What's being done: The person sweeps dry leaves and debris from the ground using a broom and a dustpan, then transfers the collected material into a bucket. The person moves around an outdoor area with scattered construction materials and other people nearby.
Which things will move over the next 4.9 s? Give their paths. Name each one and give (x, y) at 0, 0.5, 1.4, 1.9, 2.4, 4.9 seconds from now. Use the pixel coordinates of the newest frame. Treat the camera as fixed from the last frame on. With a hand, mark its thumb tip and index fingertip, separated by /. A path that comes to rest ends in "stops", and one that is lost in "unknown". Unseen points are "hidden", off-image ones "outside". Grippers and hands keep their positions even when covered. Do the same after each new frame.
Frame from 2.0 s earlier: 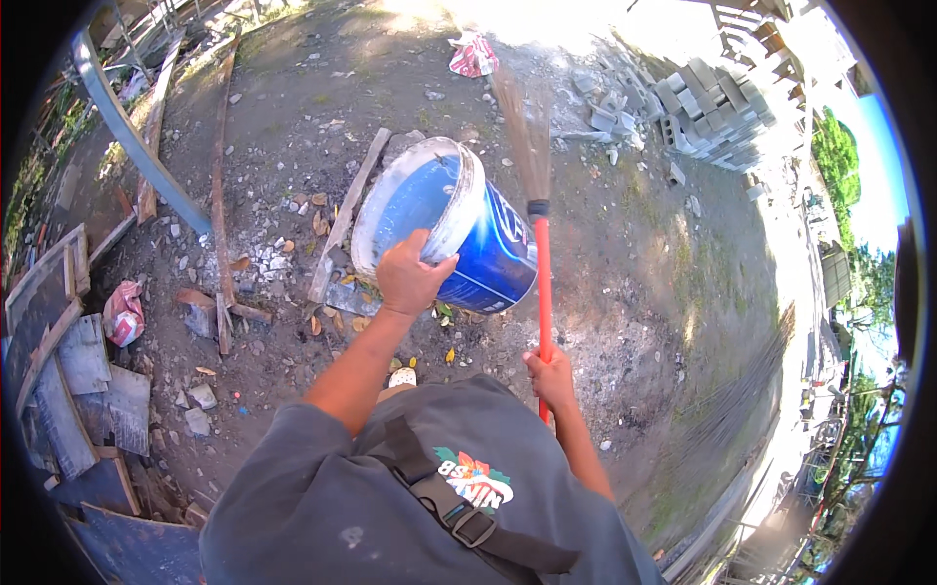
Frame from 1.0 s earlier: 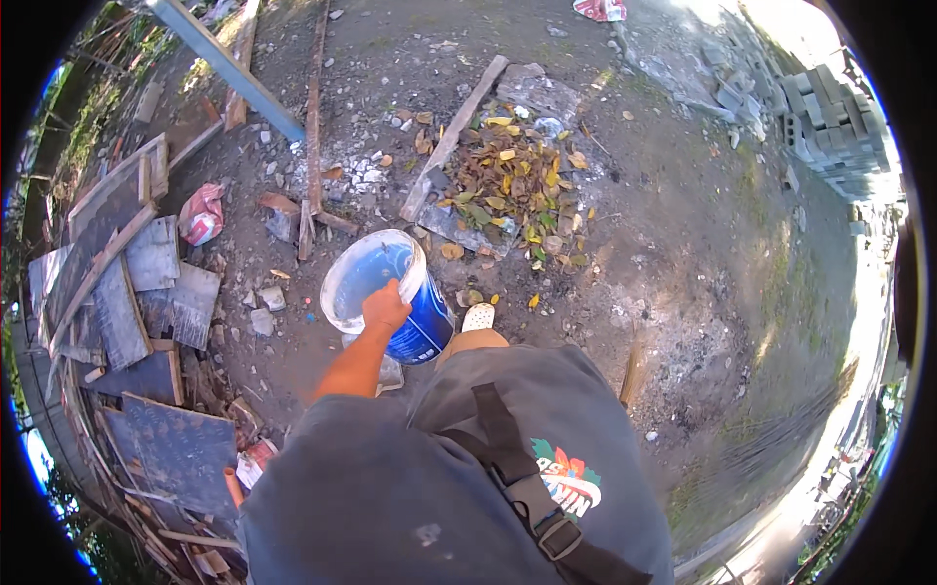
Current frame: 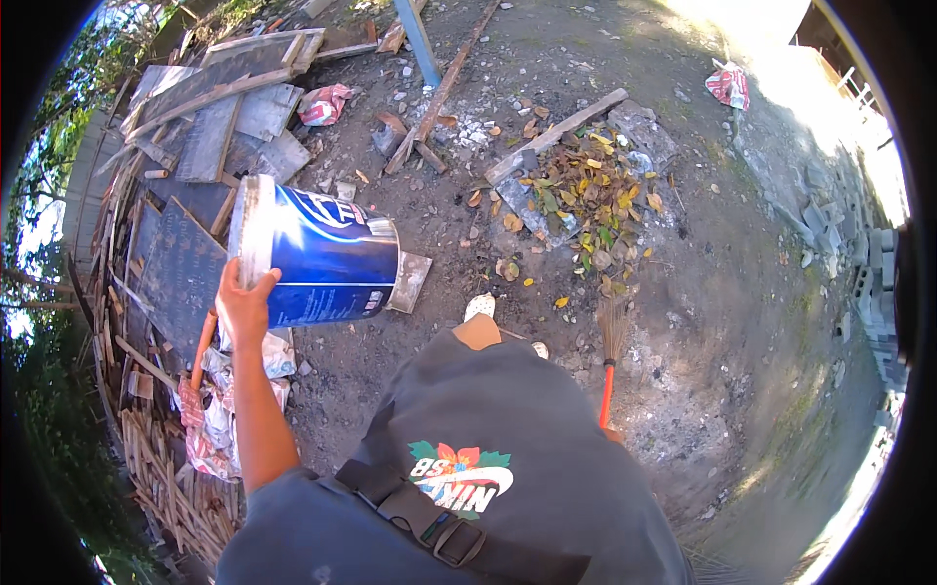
blue and white plastic bucket: (315, 257) (175, 343) (341, 410) (335, 360) stops
stick broom with orange handle: (609, 366) (589, 351) (475, 348) (458, 335) (491, 345) (568, 364)
left hand: (271, 273)/(247, 264) (140, 382)/(133, 392) (317, 422)/(309, 415) (236, 387)/(224, 383) (193, 386)/(195, 384) outside
right hand: (595, 423)/(596, 425) (580, 411)/(581, 413) (507, 418)/(514, 419) (498, 424)/(501, 423) (488, 422)/(493, 426) (549, 427)/(557, 425)

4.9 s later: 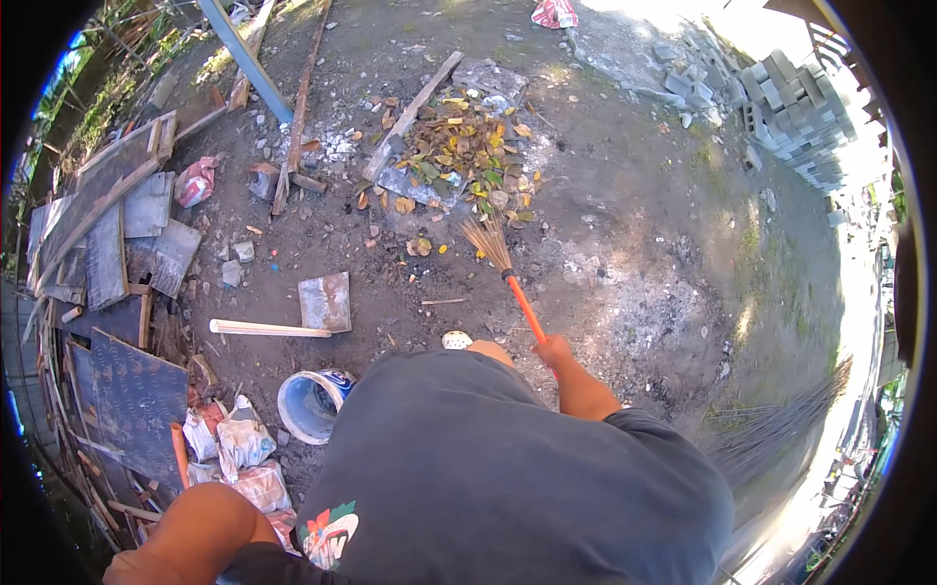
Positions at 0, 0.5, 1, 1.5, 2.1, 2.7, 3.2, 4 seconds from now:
stick broom with orange handle: (514, 285) (516, 287) (497, 280) (449, 279) (458, 268) (440, 242) (450, 263) (205, 320)
right hand: (531, 350)/(538, 346) (531, 350)/(538, 350) (522, 342)/(529, 342) (499, 322)/(505, 322) (488, 317)/(494, 315) (488, 318)/(493, 315) (500, 329)/(504, 324) (361, 372)/(348, 352)

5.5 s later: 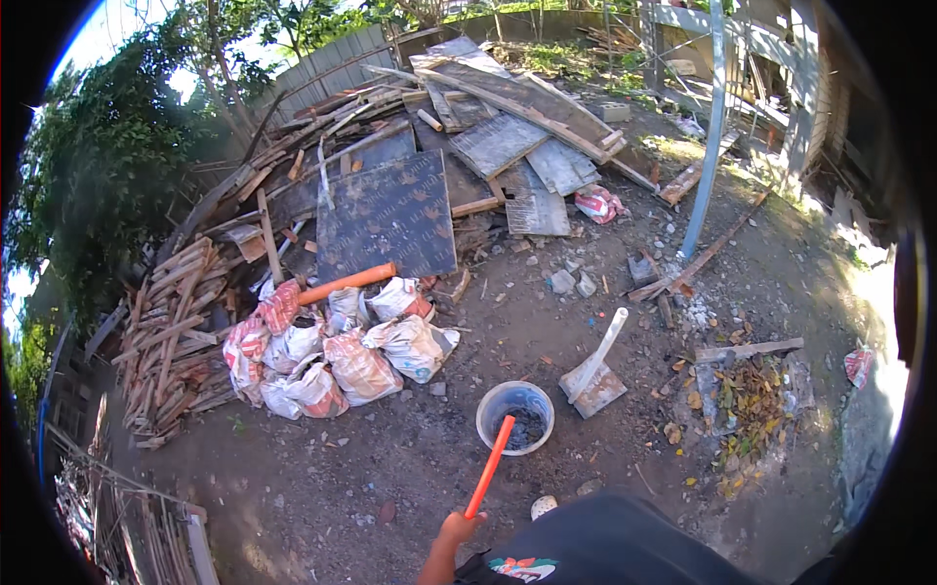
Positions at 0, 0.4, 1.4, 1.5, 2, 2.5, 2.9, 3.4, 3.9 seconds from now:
stick broom with orange handle: (492, 461) (499, 482) (633, 362) (677, 357) (707, 372) (665, 404) (670, 368) (624, 309) (534, 299)
metal dustpan with long white handle: (593, 385) (593, 385) (593, 385) (593, 385) (601, 389) (587, 392) (596, 372) (522, 396) (425, 527)
left hand: (482, 519)/(466, 521) (482, 518)/(471, 519) (536, 460)/(533, 446) (523, 464)/(520, 451) (616, 367)/(594, 344) (618, 351)/(604, 344) (597, 273)/(591, 275) (228, 502)/(256, 483) (348, 512)/(346, 523)

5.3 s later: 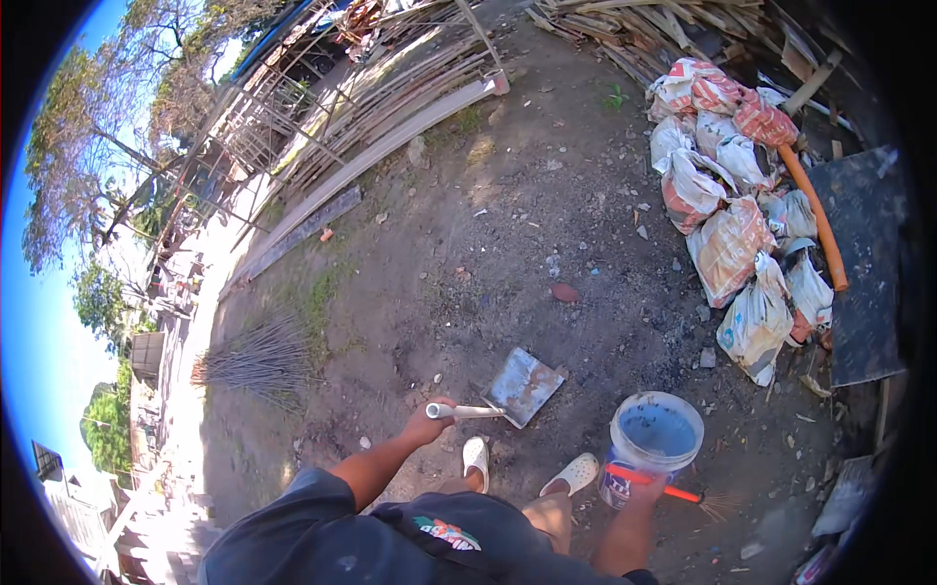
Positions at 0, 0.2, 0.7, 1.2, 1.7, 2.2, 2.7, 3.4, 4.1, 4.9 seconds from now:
blue and white plastic bucket: (651, 446) (647, 471) (627, 469) (529, 348) (514, 238) (499, 215) (480, 221) (465, 177) stops
stick broom with orange handle: (678, 493) (697, 515) (637, 495) (576, 363) (518, 259) (557, 241) (533, 206) (509, 137) (451, 161) (447, 150)
metal dustpan with long white handle: (521, 388) (484, 392) (372, 379) (304, 356) (281, 309) (329, 236) (354, 179) (386, 151) (395, 151) (396, 147)
left hand: (457, 421)/(452, 411) (452, 421)/(448, 411) (360, 368)/(358, 373) (290, 332)/(293, 343) (254, 308)/(256, 315) (298, 239)/(296, 245) (327, 193)/(324, 195) (360, 168)/(358, 166) (368, 166)/(367, 167) (373, 159)/(372, 157)
right hand: (668, 472)/(659, 472) (684, 491)/(672, 491) (670, 473)/(660, 471) (546, 311)/(545, 318) (511, 221)/(517, 234) (537, 218)/(542, 237) (515, 209)/(511, 216) (491, 170)/(491, 172) (452, 179)/(455, 180) (446, 164)/(455, 166)

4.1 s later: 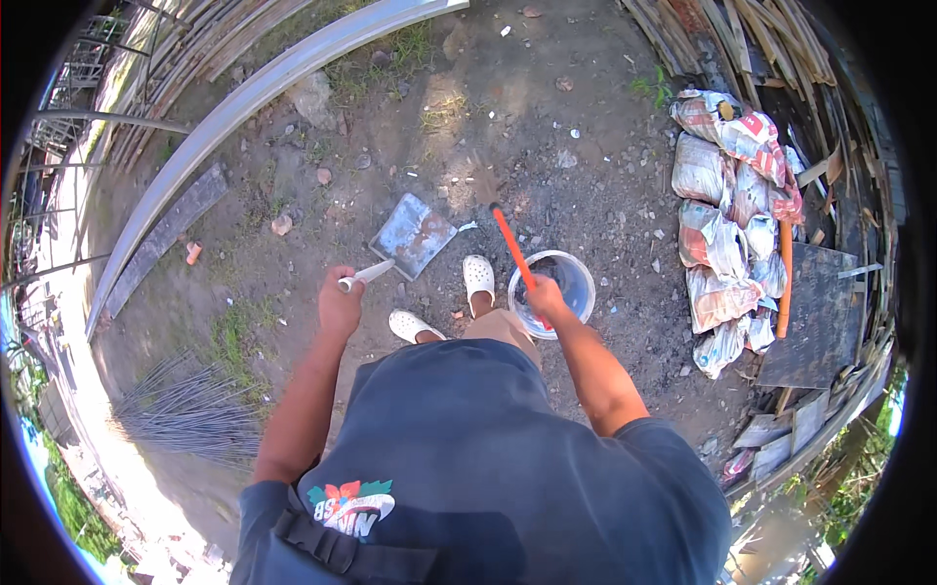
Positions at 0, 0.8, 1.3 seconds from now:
stick broom with orange handle: (505, 230) (528, 239) (496, 225)
left hand: (357, 282)/(347, 275) (373, 275)/(363, 264) (381, 268)/(368, 258)
right hand: (534, 291)/(528, 280) (566, 312)/(565, 297) (542, 295)/(535, 282)

